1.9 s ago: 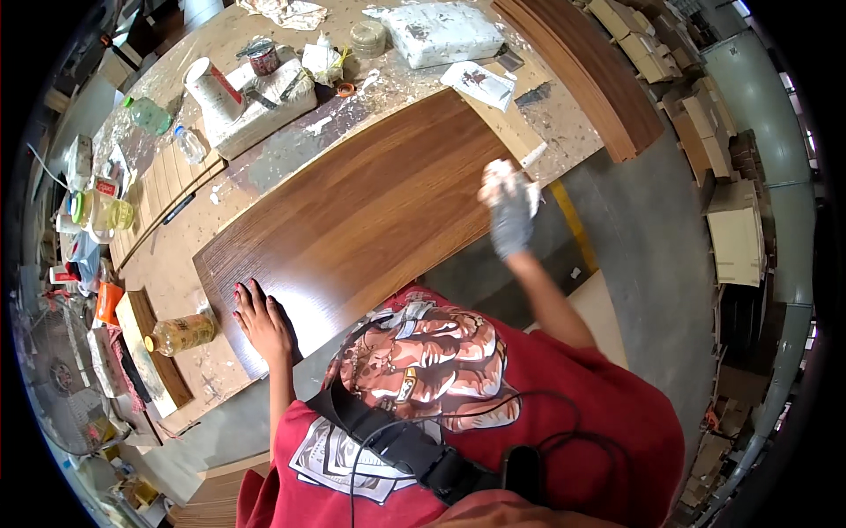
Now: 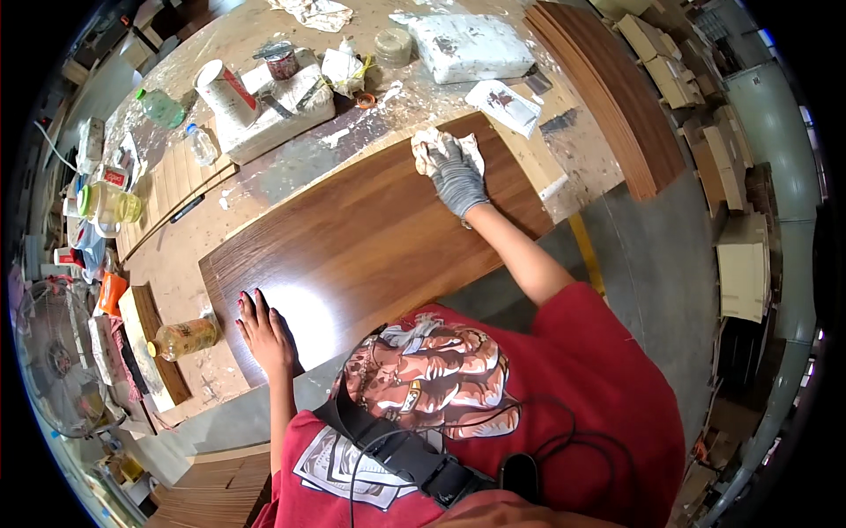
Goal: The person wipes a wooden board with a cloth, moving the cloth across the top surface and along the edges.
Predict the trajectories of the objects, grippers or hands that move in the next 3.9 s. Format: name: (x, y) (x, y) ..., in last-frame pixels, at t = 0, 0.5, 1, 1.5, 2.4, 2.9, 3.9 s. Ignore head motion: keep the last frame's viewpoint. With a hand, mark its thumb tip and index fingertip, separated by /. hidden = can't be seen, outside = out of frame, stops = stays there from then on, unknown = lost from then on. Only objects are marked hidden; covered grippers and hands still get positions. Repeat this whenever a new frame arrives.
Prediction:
stained white cloth: (443, 150) (495, 188) (314, 255) (403, 148) (245, 233) (270, 300) (365, 288)
dark brown wooden board: (377, 240) (377, 240) (377, 240) (377, 240) (345, 251) (339, 256) (371, 260)
right hand: (463, 141)/(436, 136) (502, 189)/(497, 172) (308, 277)/(293, 256) (393, 136)/(383, 134) (255, 249)/(238, 237) (274, 300)/(260, 301) (362, 305)/(353, 290)

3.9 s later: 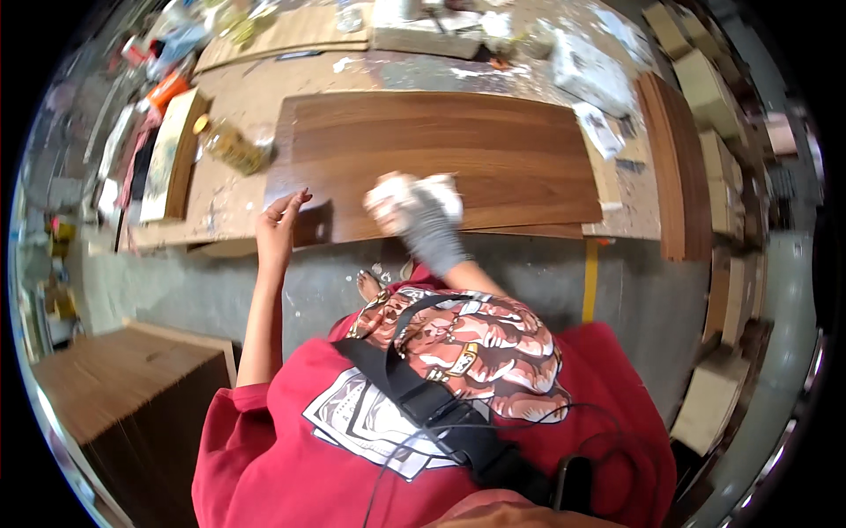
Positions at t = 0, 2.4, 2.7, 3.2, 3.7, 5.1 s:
stained white cloth: (410, 199) (434, 110) (533, 119) (518, 134) (470, 166) (471, 208)
dark brown wooden board: (443, 161) (425, 186) stops
left hand: (298, 198)/(304, 190) (334, 207)/(330, 177) (329, 221)/(323, 191) (326, 228)/(321, 198) (328, 218)/(325, 189) (329, 201)/(332, 178)
right hand: (400, 213)/(397, 197) (459, 101)/(432, 100) (521, 102)/(522, 100) (510, 125)/(515, 112) (517, 159)/(526, 148) (489, 194)/(463, 185)

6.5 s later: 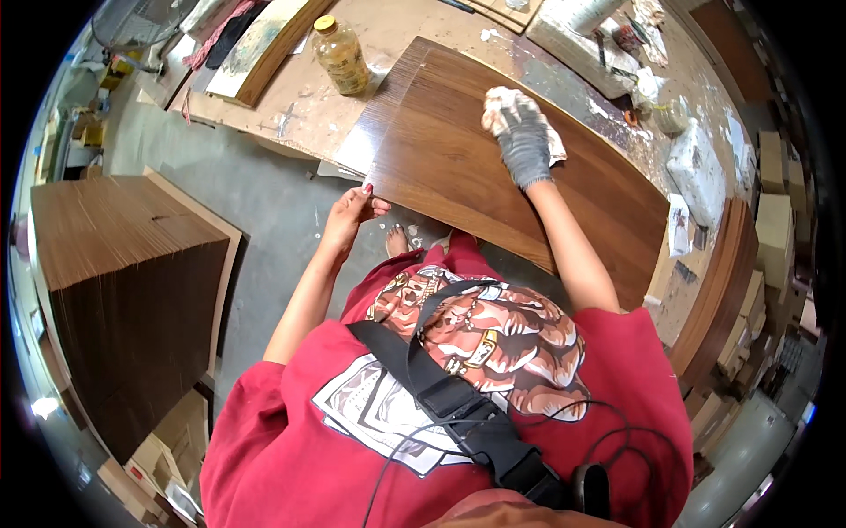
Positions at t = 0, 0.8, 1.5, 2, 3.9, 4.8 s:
stained white cloth: (516, 119) (511, 203) (514, 217) (588, 265) (652, 214) (401, 136)
dark brown wooden board: (522, 172) (556, 179) (584, 194) (584, 194) (584, 194) (554, 200)
left hand: (361, 184)/(375, 197) (426, 158)/(430, 150) (461, 173)/(467, 141) (454, 176)/(461, 143) (431, 143)/(436, 116) (373, 183)/(371, 197)
right hand: (493, 119)/(488, 105) (495, 202)/(501, 185) (505, 212)/(515, 200) (599, 263)/(601, 253) (662, 206)/(654, 206) (390, 140)/(392, 128)

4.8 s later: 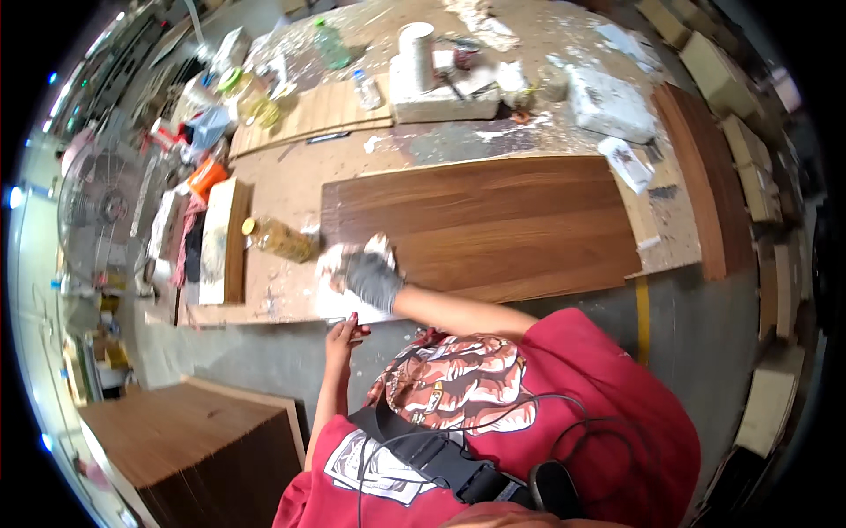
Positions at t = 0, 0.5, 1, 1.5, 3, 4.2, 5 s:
stained white cloth: (349, 267) (609, 244) (610, 252) (574, 128) (521, 134) stops
small white sanding pad: hidden hidden hidden (612, 153) (605, 161) (620, 217) (640, 266)
left hand: (351, 316)/(359, 326) (340, 276)/(343, 300) (410, 258)/(388, 233) (497, 219)/(482, 188) (535, 182)/(527, 161) (534, 181)/(524, 160) (530, 179)/(520, 159)
right hand: (340, 278)/(337, 267) (600, 230)/(601, 230) (608, 250)/(604, 244) (568, 130)/(569, 122) (605, 179)/(597, 163) (611, 230)/(609, 212) (629, 283)/(631, 263)

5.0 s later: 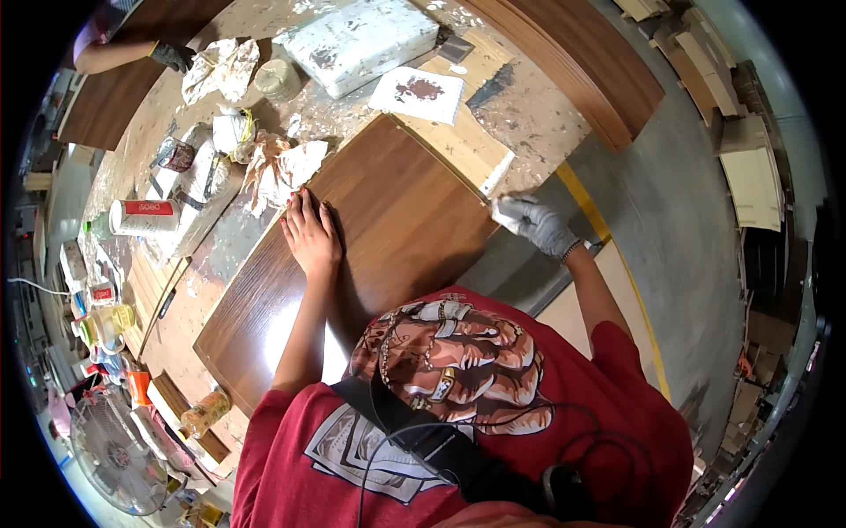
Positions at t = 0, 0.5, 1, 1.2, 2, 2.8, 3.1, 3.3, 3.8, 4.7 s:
stained white cloth: (280, 170) (280, 170) (280, 170) (280, 170) (297, 162) (385, 138) (401, 139) (422, 149) (516, 232) (426, 148)
small white sanding pad: (506, 214) (512, 217) (492, 142) (447, 86) (441, 108) stops
left hand: (322, 206)/(302, 190) (322, 205)/(301, 188) (321, 210)/(302, 193) (312, 223)/(302, 204) (280, 297)/(273, 282) (347, 247)/(331, 226) (348, 244)/(334, 221) (350, 243)/(336, 220) (348, 244)/(335, 220) (417, 258)/(408, 227)
right hand: (510, 225)/(502, 200) (517, 234)/(510, 206) (501, 156)/(494, 132) (450, 92)/(446, 79) (299, 158)/(289, 146) (387, 126)/(379, 118) (411, 142)/(394, 128) (426, 139)/(410, 132) (515, 218)/(504, 209) (428, 150)/(418, 138)

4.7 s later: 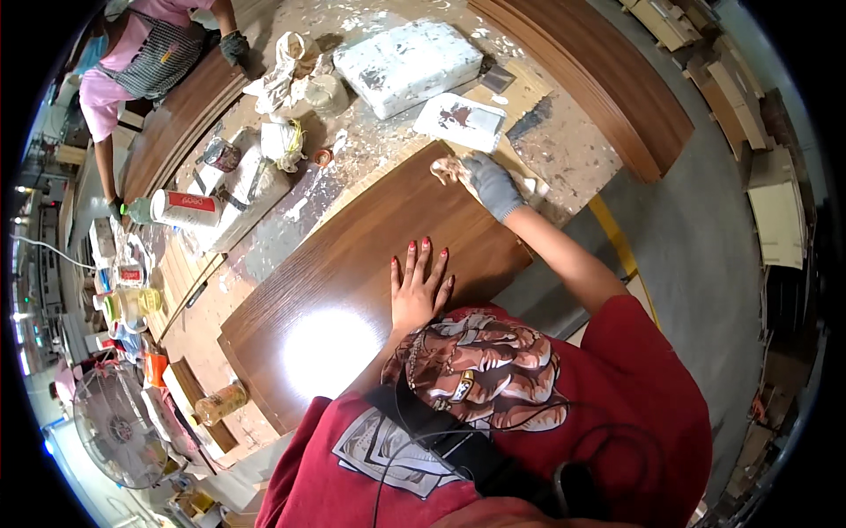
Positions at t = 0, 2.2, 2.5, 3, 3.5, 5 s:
stained white cloth: (463, 174) (489, 263) (422, 274) (387, 221) (476, 289) (324, 298)
left hand: (448, 281)/(442, 252) (414, 273)/(395, 245) (368, 295)/(348, 274) (376, 297)/(355, 276) (377, 295)/(355, 274) (276, 379)/(257, 373)
right hand: (465, 177)/(455, 164) (483, 260)/(477, 235) (408, 280)/(392, 252) (380, 218)/(364, 197) (459, 293)/(444, 269) (316, 276)/(308, 275)

